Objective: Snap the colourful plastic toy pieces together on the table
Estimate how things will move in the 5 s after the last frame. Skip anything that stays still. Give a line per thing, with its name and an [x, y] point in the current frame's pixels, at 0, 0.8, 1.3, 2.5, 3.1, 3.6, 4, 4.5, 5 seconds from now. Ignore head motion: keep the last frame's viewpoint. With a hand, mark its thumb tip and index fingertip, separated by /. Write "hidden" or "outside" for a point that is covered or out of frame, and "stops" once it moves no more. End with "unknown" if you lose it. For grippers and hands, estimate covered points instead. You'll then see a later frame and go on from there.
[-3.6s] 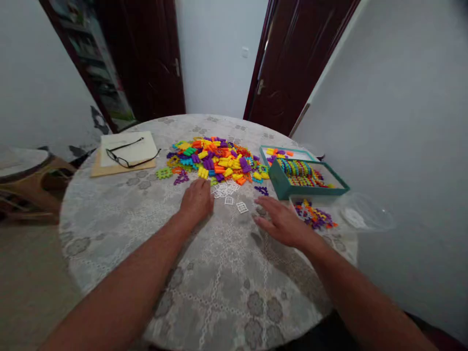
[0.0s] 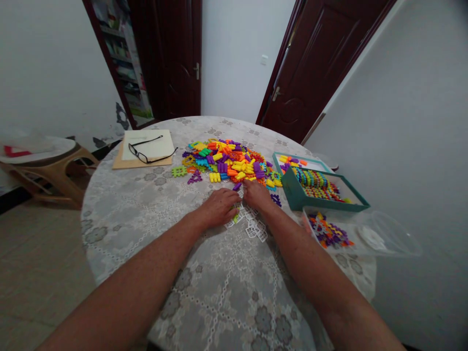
lime green lattice piece: [237, 217] [240, 217] [242, 214] [238, 197] stops
left hand: [238, 210]/[243, 204] [239, 210]/[247, 209] [232, 227]/[241, 211] [230, 200]/[227, 194] [225, 223]/[228, 216] [238, 219]/[244, 211] [236, 220]/[241, 212] [241, 220]/[245, 217] [242, 219]/[248, 213]
right hand: [247, 191]/[244, 184] [257, 220]/[250, 209] [259, 239]/[253, 213] [259, 221]/[254, 210] [265, 220]/[263, 215] [260, 220]/[257, 216] [252, 220]/[249, 205] [252, 220]/[246, 207] [253, 221]/[254, 220]

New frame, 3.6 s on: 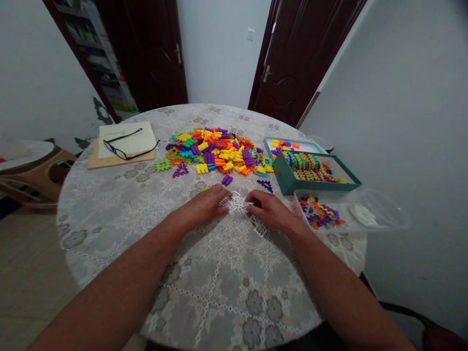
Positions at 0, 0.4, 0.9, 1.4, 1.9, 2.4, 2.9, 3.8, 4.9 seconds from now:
left hand: [227, 209]/[233, 200] [224, 210]/[230, 201] [230, 211]/[234, 206] [231, 209]/[237, 203] [232, 206]/[242, 189] [230, 201]/[239, 182] [231, 212]/[240, 194] [216, 213]/[225, 206] [225, 212]/[229, 204]
right hand: [249, 208]/[246, 205] [242, 209]/[237, 195] [242, 209]/[235, 197] [243, 210]/[243, 209] [236, 207]/[233, 196] [236, 205]/[236, 205] [256, 191]/[254, 192] [367, 185]/[366, 178] [264, 221]/[263, 217]

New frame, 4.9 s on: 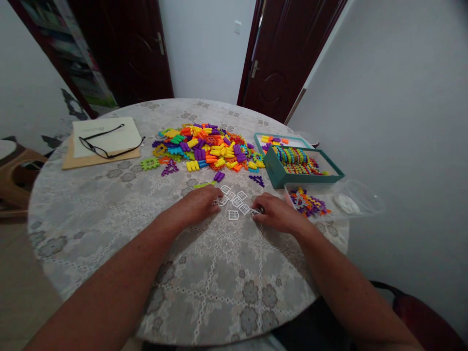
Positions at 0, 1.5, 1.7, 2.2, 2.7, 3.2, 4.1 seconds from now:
left hand: [218, 208]/[222, 201] [229, 222]/[235, 213] [229, 222]/[232, 214] [226, 213]/[227, 206] [226, 211]/[228, 207] [227, 211]/[231, 209] [239, 208]/[235, 207]
right hand: [257, 215]/[255, 212] [256, 231]/[251, 226] [256, 235]/[250, 226] [251, 213]/[246, 202] [250, 213]/[244, 210] [244, 215]/[243, 209] [249, 205]/[249, 203]

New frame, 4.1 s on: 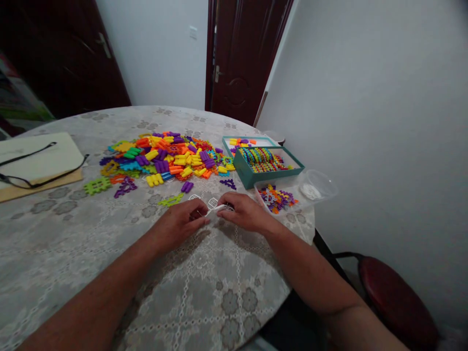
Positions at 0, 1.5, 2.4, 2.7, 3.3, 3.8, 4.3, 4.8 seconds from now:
bunch of white square pieces: [213, 206] [200, 207] [202, 208] [203, 209] [205, 208] stops
left hand: [210, 219]/[206, 218] [180, 209]/[184, 199] [196, 216]/[198, 207] [196, 216]/[196, 209] [196, 216]/[199, 207] stops
right hand: [220, 213]/[220, 212] [215, 207]/[212, 207] [214, 210]/[213, 208] [209, 217]/[206, 210] [209, 217]/[202, 200] [207, 214]/[202, 203] [207, 216]/[209, 214] [209, 215]/[205, 204]

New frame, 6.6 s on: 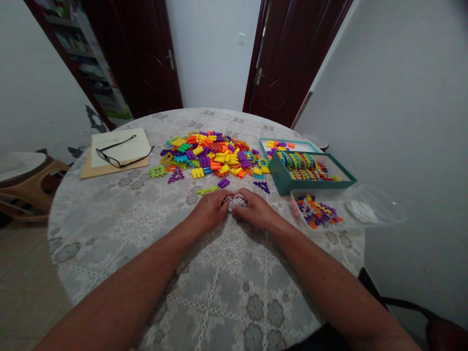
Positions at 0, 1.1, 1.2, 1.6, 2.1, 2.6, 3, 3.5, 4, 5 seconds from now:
bunch of white square pieces: [237, 202] [315, 170] [349, 171] [362, 210] stops
bunch of colourful toy pieces: [250, 165] [250, 165] [250, 165] [250, 165] [250, 165] [246, 165] [245, 170] [233, 194] [238, 197] [238, 202]
left hand: [228, 202]/[235, 199] [225, 192]/[228, 182] [225, 192]/[227, 182] [223, 192]/[224, 184] [222, 194]/[223, 184] [223, 205]/[223, 183] [226, 207]/[224, 180] [229, 208]/[224, 180] [220, 205]/[225, 180] [221, 197]/[223, 189]
right hand: [237, 210]/[234, 203] [314, 170]/[313, 172] [345, 168]/[343, 171] [376, 188]/[377, 183] [248, 174]/[247, 167] [241, 144]/[245, 147] [242, 152]/[248, 155] [231, 170]/[238, 174] [251, 175]/[250, 171] [263, 197]/[254, 192]

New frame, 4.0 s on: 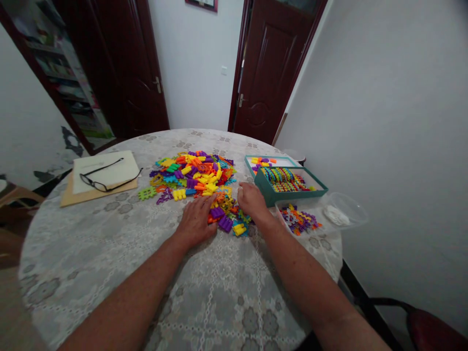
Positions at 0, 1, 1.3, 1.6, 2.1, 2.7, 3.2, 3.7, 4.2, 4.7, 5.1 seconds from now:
yellow ridged block: [239, 229] [239, 229] [239, 229] [239, 229] [239, 229] [239, 229] [239, 229] [240, 239] [251, 207] stops
green and blue lattice pieces: hidden [243, 223] [242, 223] [242, 221] [234, 218] [230, 224] [229, 227] [224, 221] [227, 232] [227, 236] [229, 239]
left hand: [212, 222]/[215, 197] [212, 214]/[214, 206] [225, 222]/[223, 207] [230, 239]/[231, 217] [229, 222]/[230, 208] [222, 225]/[228, 222] [223, 224]/[227, 221] [223, 222]/[226, 218] [222, 234]/[228, 231] [220, 238]/[227, 236] [223, 240]/[229, 237]
right hand: [239, 190]/[238, 187] [252, 210]/[243, 206] [251, 224]/[246, 215] [244, 227]/[241, 215] [232, 227]/[226, 209] [240, 221]/[237, 211] [236, 222]/[233, 221] [241, 249]/[235, 234] [249, 212]/[249, 205] [244, 243]/[244, 236] [247, 235]/[243, 235]

